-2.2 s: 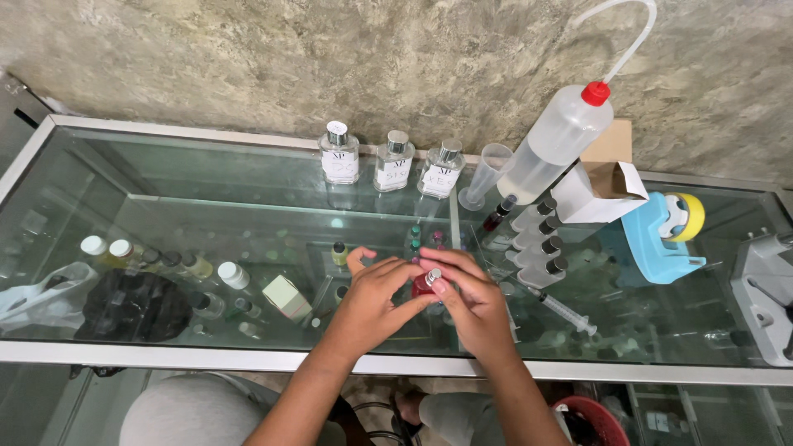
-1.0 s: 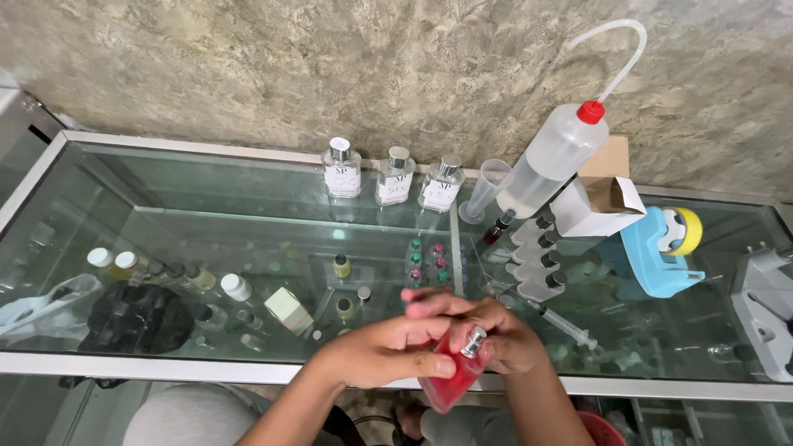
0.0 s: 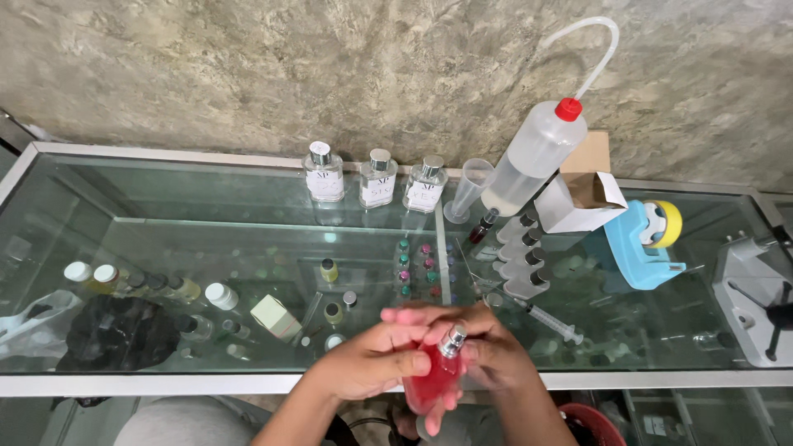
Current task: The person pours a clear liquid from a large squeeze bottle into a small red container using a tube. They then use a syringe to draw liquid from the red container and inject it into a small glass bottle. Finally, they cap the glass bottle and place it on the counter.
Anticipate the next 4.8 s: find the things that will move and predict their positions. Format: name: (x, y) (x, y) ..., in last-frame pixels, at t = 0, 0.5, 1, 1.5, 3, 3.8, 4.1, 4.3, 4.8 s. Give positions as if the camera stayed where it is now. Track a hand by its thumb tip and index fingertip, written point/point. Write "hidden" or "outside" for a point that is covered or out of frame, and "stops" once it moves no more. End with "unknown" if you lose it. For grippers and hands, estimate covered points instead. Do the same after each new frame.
red perfume bottle: (434, 373) (435, 324) (444, 317) (440, 322) (364, 265) (401, 289) (413, 297) (409, 305) (401, 299)
small dark metallic cap: (349, 300) (349, 300) (349, 300) (349, 300) hidden (420, 276) (428, 284) (423, 294) (414, 290)
left hand: (429, 366)/(462, 354) (446, 330)/(452, 319) (447, 324)/(466, 306) (447, 327)/(453, 319) (376, 276)/(376, 257) (408, 297)/(405, 280) (421, 308)/(415, 288) (419, 317)/(412, 294) (412, 311)/(404, 287)
right hand: (457, 347)/(427, 332) (459, 310)/(433, 304) (459, 303)/(433, 289) (460, 301)/(435, 307) (409, 294)/(399, 283) (426, 283)/(425, 268) (434, 293)/(434, 284) (425, 301)/(427, 296) (480, 333)/(496, 311)

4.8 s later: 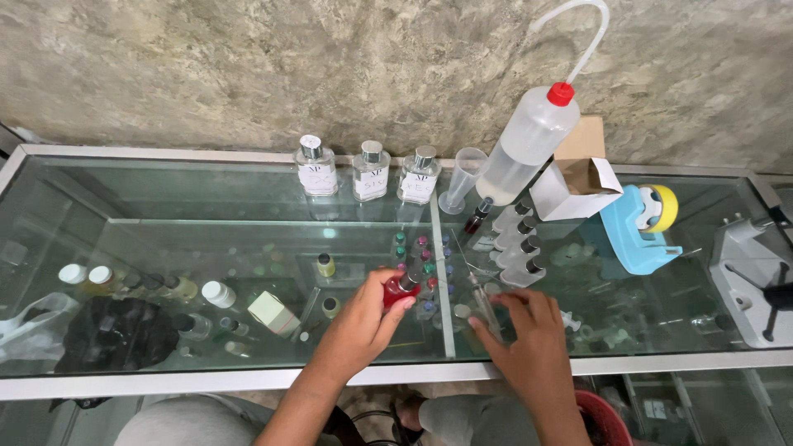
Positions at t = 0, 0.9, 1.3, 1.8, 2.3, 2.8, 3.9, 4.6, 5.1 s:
red perfume bottle: (398, 291) (400, 293) (402, 293) (403, 295) (419, 302) (495, 289) (521, 296) stops
small dark metallic cap: (410, 281) (415, 280) (418, 282) (417, 283) (439, 300) (505, 281) (534, 292) stops
slim plastic syringe: (486, 310) (577, 329) (613, 326) (589, 305) (548, 296) stops
large plastic syringe: (567, 320) (567, 320) hidden hidden hidden hidden hidden (590, 306) (580, 305)
left hand: (408, 303)/(401, 279) (411, 302)/(404, 282) (414, 303)/(407, 281) (415, 306)/(406, 284) (435, 314)/(434, 291) (507, 300)/(500, 279) (521, 305)/(498, 276) (429, 283)/(432, 262) (314, 186)/(320, 195)
right hand: (477, 322)/(494, 300) (591, 348)/(588, 331) (626, 346)/(627, 329) (582, 318)/(591, 303) (550, 301)/(560, 285) (536, 309)/(538, 297) (550, 306)/(551, 297) (587, 306)/(591, 292) (595, 301)/(600, 294)

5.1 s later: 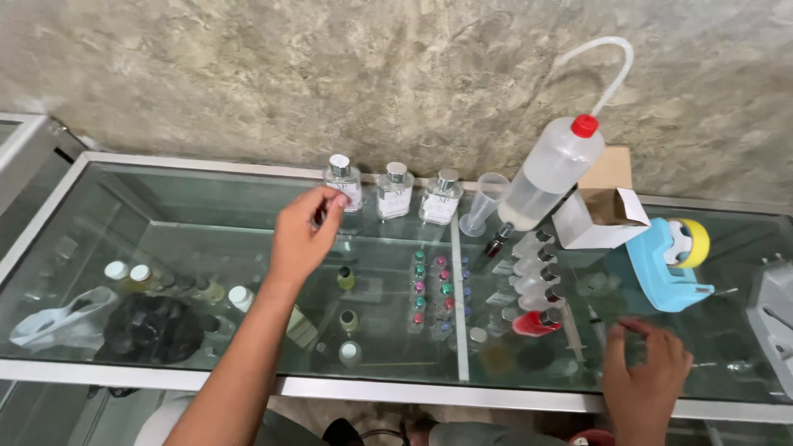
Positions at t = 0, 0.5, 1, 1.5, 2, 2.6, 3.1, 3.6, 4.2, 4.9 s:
clear glass bottle with white label: (394, 198) (394, 198) (394, 198) (396, 193) (390, 221) (395, 270) (402, 285) stops
silver spray cap with dip tube: (395, 171) (395, 171) (395, 171) (396, 170) (391, 199) (395, 254) (403, 269) stops
left hand: (340, 202)/(346, 210) (356, 223)/(354, 231) (393, 211)/(393, 182) (401, 191)/(394, 162) (396, 220)/(389, 195) (398, 276)/(399, 243) (401, 294)/(402, 251) (409, 286)/(416, 254) (413, 290)/(403, 270) (418, 275)/(394, 275)
right hand: (618, 333)/(624, 327) (622, 331)/(626, 331) (618, 331)/(619, 334) (621, 333)/(619, 332) (618, 334)/(618, 331) (595, 362)/(595, 356) (405, 308)/(422, 262) (403, 306)/(414, 272) (400, 308)/(409, 279) (410, 311)/(414, 275)

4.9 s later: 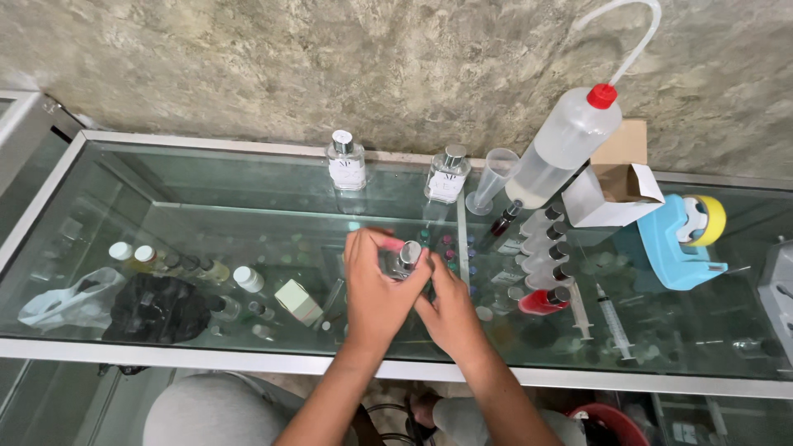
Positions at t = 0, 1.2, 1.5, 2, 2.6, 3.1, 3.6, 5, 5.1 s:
silver spray cap with dip tube: (410, 253) (410, 251) (410, 255) (403, 253) (316, 196) (360, 207) (401, 190) stops
left hand: (425, 254)/(400, 254) (430, 258)/(428, 238) (442, 256)/(452, 235) (416, 269)/(402, 240) (305, 186)/(306, 183) (371, 218)/(351, 194) (407, 201)/(401, 183) (407, 285)/(399, 261) (407, 286)/(401, 261)
right hand: (416, 290)/(420, 254) (407, 286)/(415, 256) (412, 285)/(421, 245) (403, 286)/(412, 256) (399, 285)/(412, 256) (398, 284)/(411, 255) (398, 285)/(411, 256) (630, 315)/(649, 301) (618, 332)/(641, 319)

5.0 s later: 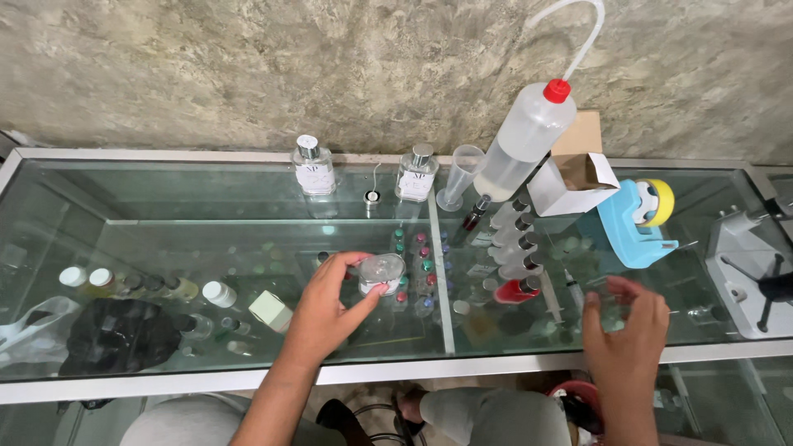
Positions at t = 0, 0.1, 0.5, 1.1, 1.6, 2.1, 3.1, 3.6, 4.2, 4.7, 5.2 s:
large plastic syringe: (580, 300) (580, 300) (628, 307) (735, 302) (457, 171) (432, 190) (490, 175) (474, 174) (425, 196) stops
clear glass bottle with white label: (380, 275) (381, 276) (381, 276) (381, 276) (380, 277) (380, 273) (394, 249) stops
left hand: (381, 288)/(372, 264) (381, 289)/(373, 264) (382, 289)/(374, 265) (381, 287)/(372, 264) (382, 293)/(373, 262) (383, 291)/(375, 257) (388, 266)/(398, 235) (386, 269)/(398, 237) (390, 265)/(401, 242) stops
right hand: (594, 298)/(610, 283) (585, 314)/(604, 300) (632, 315)/(647, 305) outside/(783, 267) (468, 151)/(449, 146) (440, 168)/(419, 167) (548, 163)/(533, 170) (528, 160)/(515, 165) (448, 173)/(442, 180) (444, 172)/(438, 181) (449, 170)/(438, 175)

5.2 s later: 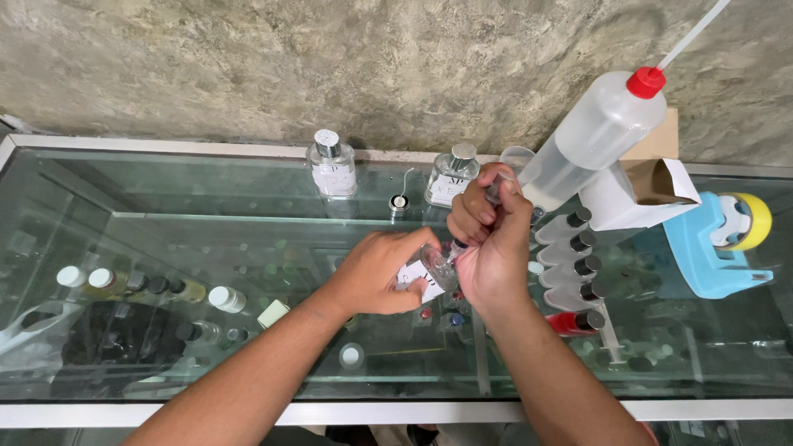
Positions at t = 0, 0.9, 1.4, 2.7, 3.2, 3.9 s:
large plastic syringe: (480, 217) (482, 217) (486, 217) (498, 208) (505, 215) (499, 212)
right hand: (502, 181)/(488, 186) (513, 179)/(488, 175) (525, 176)/(490, 156) (534, 168)/(515, 139) (553, 175)/(530, 168) (554, 173)/(518, 162)

